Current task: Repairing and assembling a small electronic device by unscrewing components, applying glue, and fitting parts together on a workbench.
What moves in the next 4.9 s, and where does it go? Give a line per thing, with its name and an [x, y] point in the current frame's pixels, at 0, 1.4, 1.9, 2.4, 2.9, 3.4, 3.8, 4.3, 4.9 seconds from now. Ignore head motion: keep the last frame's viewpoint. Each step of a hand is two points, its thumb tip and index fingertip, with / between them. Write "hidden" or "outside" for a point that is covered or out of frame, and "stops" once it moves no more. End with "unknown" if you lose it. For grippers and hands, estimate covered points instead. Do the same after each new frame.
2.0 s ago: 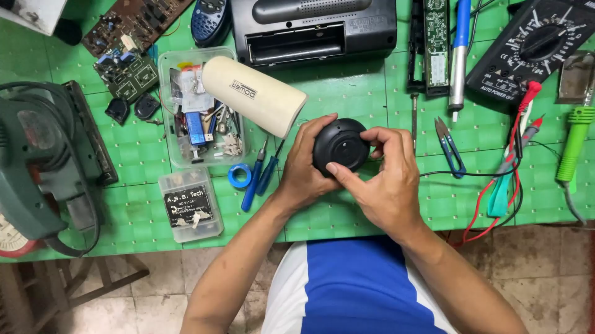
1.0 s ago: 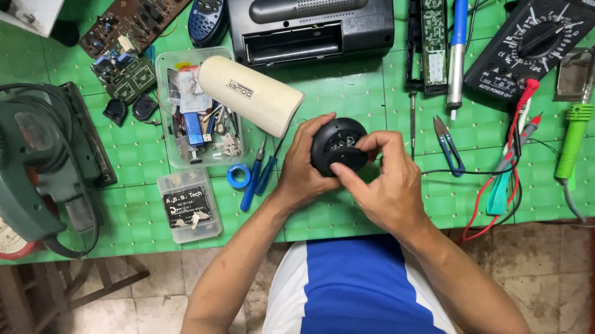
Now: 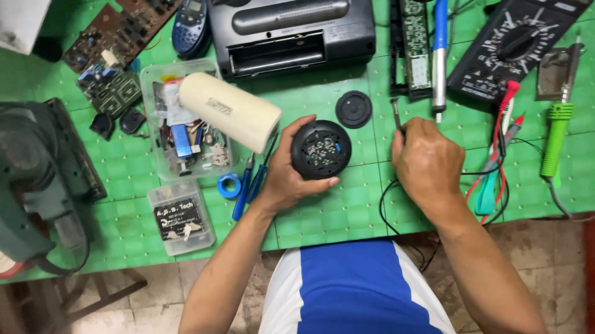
metal precision screwdriver: [398, 121] [387, 157] [387, 164] [384, 163] [383, 165] stops
right hand: [398, 135]/[411, 137] [373, 157]/[372, 148] [370, 158]/[367, 157] [367, 157]/[365, 157] [368, 158]/[365, 158] [365, 158]/[362, 160] stops

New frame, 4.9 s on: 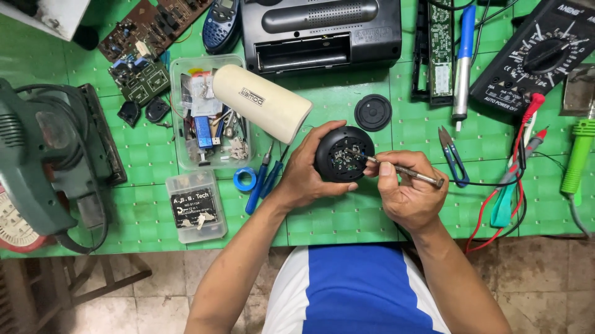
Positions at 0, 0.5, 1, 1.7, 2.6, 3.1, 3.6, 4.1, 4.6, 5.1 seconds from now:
metal precision screwdriver: [403, 170] [403, 170] [437, 181] [413, 145] [412, 149] stops
right hand: [384, 159]/[379, 158] [383, 160]/[378, 158] [423, 175]/[418, 168] [396, 172]/[408, 150] [397, 171]/[413, 150] stops

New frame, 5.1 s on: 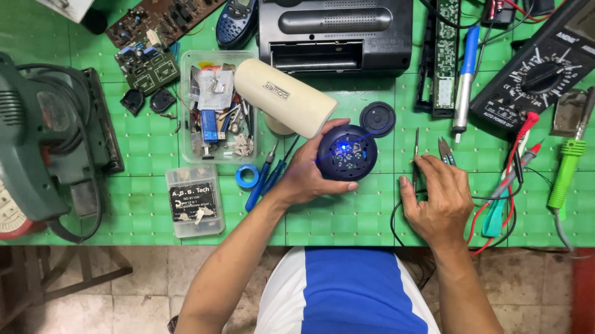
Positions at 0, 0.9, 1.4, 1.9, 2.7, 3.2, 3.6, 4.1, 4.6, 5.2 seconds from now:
metal precision screwdriver: [416, 158] [434, 153] [444, 157] [464, 180] [449, 176] [449, 169] [442, 168] [416, 163] stops
right hand: [402, 175]/[417, 158] [430, 162]/[425, 148] [440, 161]/[438, 155] [453, 173]/[452, 167] [437, 172]/[437, 162] [437, 166]/[440, 159] [426, 164]/[428, 158] [398, 156]/[397, 154] [395, 154]/[393, 152] [394, 154]/[393, 152]

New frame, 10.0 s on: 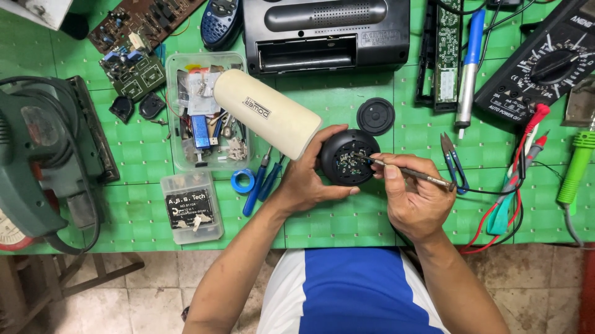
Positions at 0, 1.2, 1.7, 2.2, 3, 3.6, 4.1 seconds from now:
metal precision screwdriver: [412, 173] [469, 173] [433, 148] [410, 141] stops
left hand: [356, 190]/[342, 124] [354, 191]/[339, 128] [354, 192]/[338, 127] [354, 192]/[337, 124] [354, 191]/[333, 123] [359, 191]/[351, 136] [320, 172]/[332, 114]
right hand: [388, 163]/[386, 161] [456, 155]/[447, 153] [419, 147]/[431, 135] [411, 144]/[415, 126] [393, 169]/[410, 142] [367, 181]/[370, 132] [363, 183]/[377, 129]

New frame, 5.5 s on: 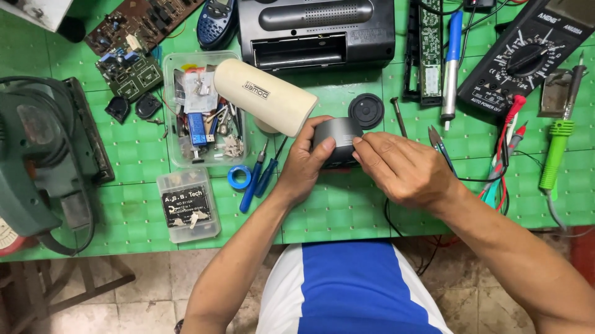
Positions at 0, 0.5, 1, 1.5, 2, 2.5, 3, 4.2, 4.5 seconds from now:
left hand: [335, 144]/[335, 121] [341, 147]/[341, 122] [334, 142]/[335, 121] [339, 144]/[341, 122] [338, 143]/[339, 121] [334, 143]/[337, 121] [326, 138]/[333, 111] [323, 129]/[329, 113] [323, 130]/[329, 113]
right hand: [360, 150]/[358, 144] [361, 150]/[361, 147] [359, 149]/[357, 144] [359, 154]/[359, 145] [358, 148]/[358, 146] [359, 148]/[357, 144] [351, 150]/[348, 149] [352, 132]/[353, 131] [353, 133]/[354, 131]

